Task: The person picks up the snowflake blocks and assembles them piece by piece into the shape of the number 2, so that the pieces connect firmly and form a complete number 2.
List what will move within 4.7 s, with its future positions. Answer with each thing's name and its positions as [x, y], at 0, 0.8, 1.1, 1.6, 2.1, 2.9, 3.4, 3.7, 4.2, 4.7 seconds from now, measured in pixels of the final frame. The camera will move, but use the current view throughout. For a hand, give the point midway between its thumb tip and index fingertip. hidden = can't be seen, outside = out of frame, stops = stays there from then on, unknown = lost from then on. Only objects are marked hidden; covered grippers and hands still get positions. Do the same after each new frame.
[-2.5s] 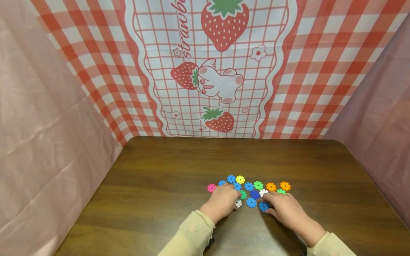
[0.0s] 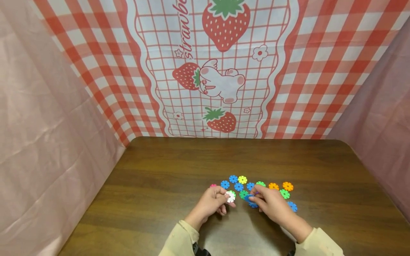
white snowflake block: [231, 196] [231, 199] [230, 199] [229, 198] [223, 200] hidden hidden [215, 194] [218, 193] [220, 196]
blue snowflake block: [250, 199] [238, 197] [238, 198] [237, 197] [229, 198] [222, 193] [221, 192] [224, 195] [225, 193] [226, 196]
left hand: [234, 195] [234, 198] [234, 199] [239, 196] [233, 200] [225, 195] [225, 191] [227, 190] [227, 190] [229, 193]
right hand: [253, 198] [243, 197] [243, 199] [241, 198] [239, 198] [232, 194] [235, 195] [237, 192] stops

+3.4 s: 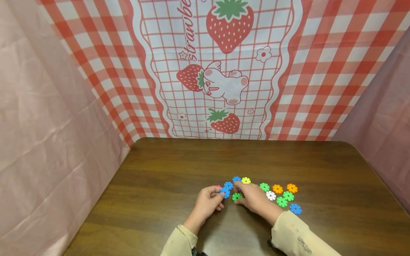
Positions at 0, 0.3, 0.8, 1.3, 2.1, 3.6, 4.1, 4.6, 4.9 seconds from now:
white snowflake block: hidden [219, 195] [221, 194] [223, 197] [224, 200] hidden [214, 202] hidden hidden
blue snowflake block: [225, 193] [227, 196] [229, 194] [230, 197] [232, 200] [220, 205] [217, 202] stops
light green snowflake block: [236, 197] [237, 195] [239, 193] [238, 195] [237, 197] [226, 202] [224, 196] stops
brown snowflake block: hidden hidden hidden hidden hidden [225, 193] [231, 194] [233, 194] [234, 195]
left hand: [228, 192] [230, 191] [230, 191] [233, 194] [238, 198] [228, 205] [228, 199] [227, 191] [228, 191]
right hand: [238, 196] [241, 193] [243, 192] [243, 194] [242, 197] [227, 192] [234, 191] [238, 193] [239, 195]

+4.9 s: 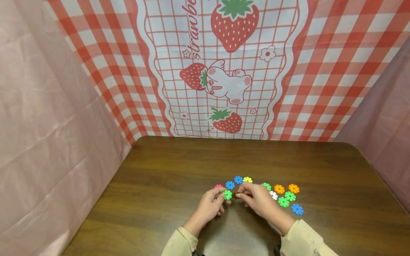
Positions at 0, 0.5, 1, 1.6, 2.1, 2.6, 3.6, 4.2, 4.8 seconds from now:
blue snowflake block: [221, 199] [222, 198] [223, 200] [219, 203] [220, 207] [220, 211] [221, 200] stops
light green snowflake block: [227, 195] [229, 196] [229, 196] [225, 200] [221, 204] [221, 200] [225, 197] stops
brown snowflake block: [236, 195] [236, 195] [235, 195] [231, 198] [228, 200] [228, 196] [232, 195] [235, 197] [236, 196]
pink snowflake block: [219, 187] [219, 187] [219, 187] [219, 187] [219, 189] [226, 191] [241, 194] stops
left hand: [230, 190] [235, 193] [237, 194] [235, 199] [231, 203] [230, 198] [236, 195] stops
right hand: [241, 194] [241, 195] [239, 195] [232, 186] [222, 188] [229, 190] [245, 191] stops

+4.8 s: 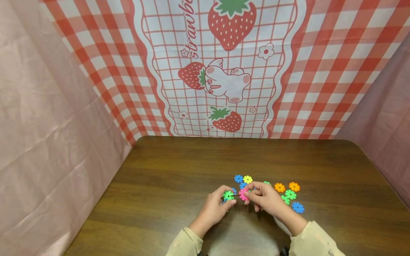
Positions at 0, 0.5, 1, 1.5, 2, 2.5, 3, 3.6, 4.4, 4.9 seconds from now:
light green snowflake block: [228, 196] [229, 203] [223, 199] [217, 197] [215, 197] [218, 196] [220, 198] [221, 198] [224, 200] [226, 201]
pink snowflake block: [243, 194] [241, 196] [237, 196] [228, 191] [226, 191] [230, 191] [229, 190] [233, 191] [236, 193] [236, 195]
blue snowflake block: [233, 191] [233, 191] [233, 191] [233, 191] [233, 191] [237, 192] [240, 192] [244, 192] [243, 195] [243, 196]
right hand: [247, 192] [245, 195] [239, 193] [240, 187] [233, 189] [238, 193] [244, 190] [249, 192] [248, 196] [246, 197]

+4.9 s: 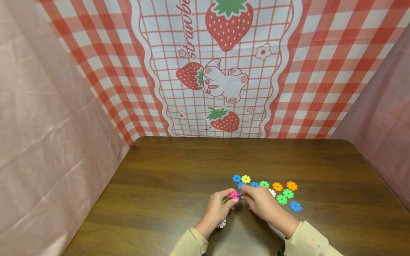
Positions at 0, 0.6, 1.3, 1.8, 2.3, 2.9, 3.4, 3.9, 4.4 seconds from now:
white snowflake block: [221, 223] [225, 226] [223, 226] [224, 227] [224, 226] [226, 225] [228, 225] [230, 228] [231, 230]
light green snowflake block: [224, 201] [227, 210] hidden hidden hidden [223, 212] [226, 212] [228, 215] [227, 216]
pink snowflake block: [234, 195] [234, 198] [224, 193] [225, 194] [224, 192] [223, 191] [226, 191] [229, 193] [229, 195]
blue snowflake block: [241, 196] [239, 194] [235, 193] [236, 195] [235, 193] [234, 191] [236, 191] [239, 193] [238, 196]
blue snowflake block: [236, 178] [236, 178] [236, 178] [237, 179] [238, 180] [240, 181] [244, 187] [245, 191] [243, 192]
left hand: [242, 197] [239, 193] [235, 194] [235, 195] [235, 193] [235, 191] [237, 191] [241, 193] [242, 195]
right hand: [244, 197] [242, 194] [243, 181] [237, 178] [240, 180] [241, 178] [246, 185] [247, 188] [246, 190]

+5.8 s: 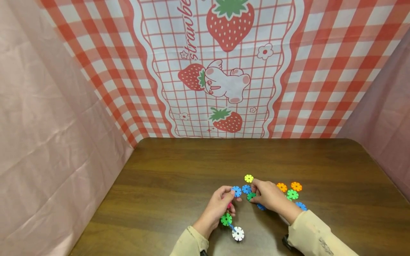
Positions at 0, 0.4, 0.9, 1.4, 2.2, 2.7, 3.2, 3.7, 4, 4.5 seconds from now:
dark green snowflake block: [251, 197] [246, 190] [246, 189] [245, 191] [242, 194] [242, 196] [239, 192] [240, 191] [241, 192] [243, 195]
left hand: [239, 190] [239, 186] [240, 186] [243, 188] [242, 194] [242, 194] [240, 191] [241, 191] [242, 192] [246, 194]
right hand: [255, 195] [251, 190] [251, 189] [250, 192] [250, 190] [247, 187] [251, 188] [253, 187] [253, 189] [253, 191]

